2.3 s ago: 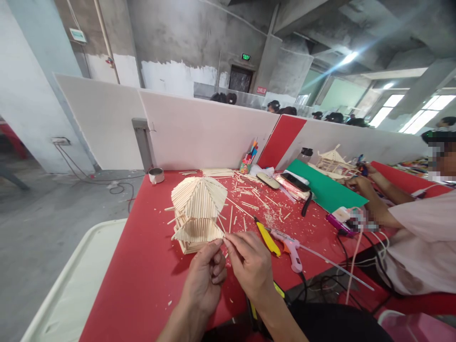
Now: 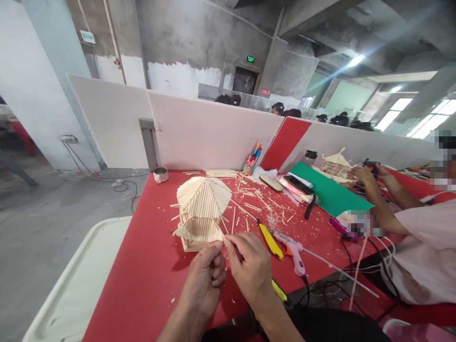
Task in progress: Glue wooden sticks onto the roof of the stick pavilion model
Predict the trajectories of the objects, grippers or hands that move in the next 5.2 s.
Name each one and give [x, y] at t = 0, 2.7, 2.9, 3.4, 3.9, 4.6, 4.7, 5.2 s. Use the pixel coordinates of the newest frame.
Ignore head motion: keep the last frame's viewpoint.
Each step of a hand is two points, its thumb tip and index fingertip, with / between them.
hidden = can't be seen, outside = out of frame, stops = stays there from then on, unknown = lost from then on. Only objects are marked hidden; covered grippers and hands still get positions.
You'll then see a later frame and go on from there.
yellow and black snips: [276, 289] [304, 269] [292, 256] [281, 256] [278, 263] [273, 278] [272, 277] [267, 279]
short wooden stick: [224, 241] [251, 235] [250, 259] [242, 267] [241, 273] [245, 271] stops
left hand: [223, 242]/[216, 255] [251, 233]/[250, 239] [255, 252]/[247, 253] [247, 265]/[239, 264] [246, 271]/[238, 270] [248, 272]/[238, 265] stops
right hand: [231, 241]/[224, 239] [305, 268]/[287, 266] [300, 269]/[279, 273] [278, 273]/[267, 268] unknown

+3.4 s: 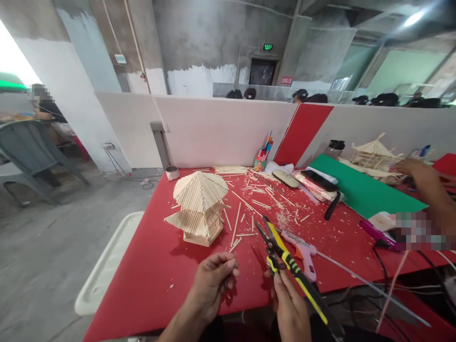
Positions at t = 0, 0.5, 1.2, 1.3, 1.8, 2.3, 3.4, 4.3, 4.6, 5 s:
yellow and black snips: [281, 256] [275, 264] [263, 277] [261, 276] [258, 278] [264, 277] [258, 260] [257, 266] [239, 283] [238, 281]
short wooden stick: [234, 263] [230, 268] [234, 266] [232, 263] [232, 265] [229, 261] [235, 268] [228, 263] stops
left hand: [238, 261]/[233, 259] [234, 267]/[230, 265] [234, 268]/[228, 260] [234, 268]/[228, 259] [235, 265]/[226, 261] [231, 261]/[229, 264] [240, 269]/[237, 277] [231, 265]/[229, 270] [230, 262]/[227, 266] [228, 263]/[229, 267]

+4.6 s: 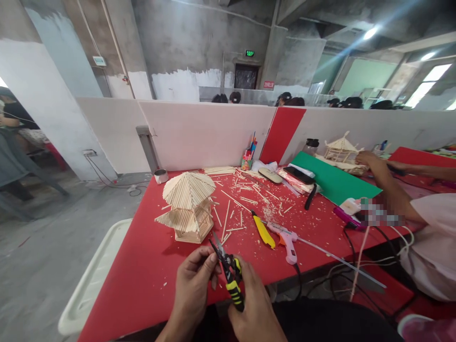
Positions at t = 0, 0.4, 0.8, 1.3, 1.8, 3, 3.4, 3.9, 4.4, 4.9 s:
right hand: [237, 303]/[237, 258] [236, 303]/[235, 259] [238, 301]/[236, 259] [229, 292]/[232, 258] [231, 286]/[238, 256] [235, 286]/[240, 255] [238, 285]/[241, 255] [240, 288]/[242, 256] [241, 293]/[240, 256] [240, 301]/[240, 259]

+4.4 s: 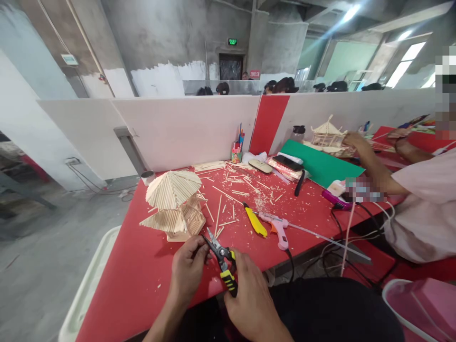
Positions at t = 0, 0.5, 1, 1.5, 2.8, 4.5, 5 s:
yellow and black snips: [224, 262] [223, 263] [224, 261] [232, 244] [231, 243] hidden [240, 244]
short wooden stick: [207, 244] [207, 246] [208, 243] [219, 226] [219, 224] [239, 184] [237, 226]
left hand: [207, 245]/[210, 253] [205, 247]/[210, 255] [209, 245]/[213, 252] [219, 228]/[223, 235] [222, 225]/[222, 229] [238, 188]/[241, 186] [240, 231]/[237, 222]
right hand: [234, 286]/[231, 251] [234, 294]/[232, 253] [233, 281]/[234, 249] [238, 262]/[242, 237] [239, 263]/[242, 235] unknown

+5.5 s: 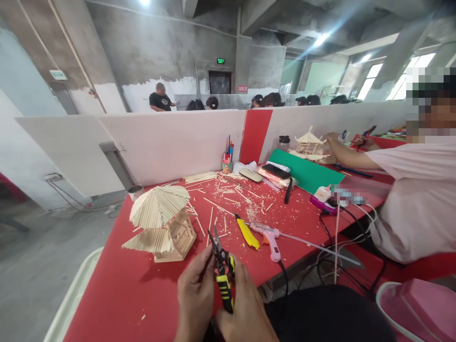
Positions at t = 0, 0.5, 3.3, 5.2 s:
yellow and black snips: [222, 267] [217, 271] [223, 288] hidden
short wooden stick: [213, 252] [207, 258] [204, 269] [206, 266]
left hand: [215, 259]/[215, 244] [209, 263]/[208, 249] [203, 271]/[207, 282] [206, 263]/[209, 275]
right hand: [225, 308]/[229, 257] [221, 312]/[223, 265] [238, 332]/[220, 284] unknown

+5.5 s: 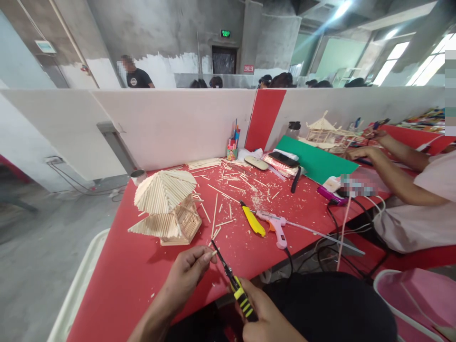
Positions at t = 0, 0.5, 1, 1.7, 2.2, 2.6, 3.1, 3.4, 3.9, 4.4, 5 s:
yellow and black snips: [235, 283] [237, 279] [235, 273] [235, 273] [231, 270] [232, 260] [233, 251] [225, 239] [229, 245] stops
short wooden stick: [214, 253] [218, 247] [215, 251] [219, 251] [215, 247] [213, 240] [213, 236] hidden hidden hidden [238, 218]
small wooden stick offcut: hidden hidden hidden hidden hidden hidden hidden hidden hidden [269, 171] [242, 216]
left hand: [215, 251]/[214, 265] [219, 244]/[219, 258] [218, 251]/[214, 266] [221, 251]/[223, 261] [212, 250]/[220, 247] [209, 244]/[214, 243] [211, 239]/[215, 238] [220, 222]/[221, 221] [233, 199]/[232, 200] unknown
right hand: [243, 335]/[225, 295] [243, 328]/[234, 307] [248, 314]/[231, 271] [247, 314]/[231, 276] [241, 310]/[228, 277] unknown

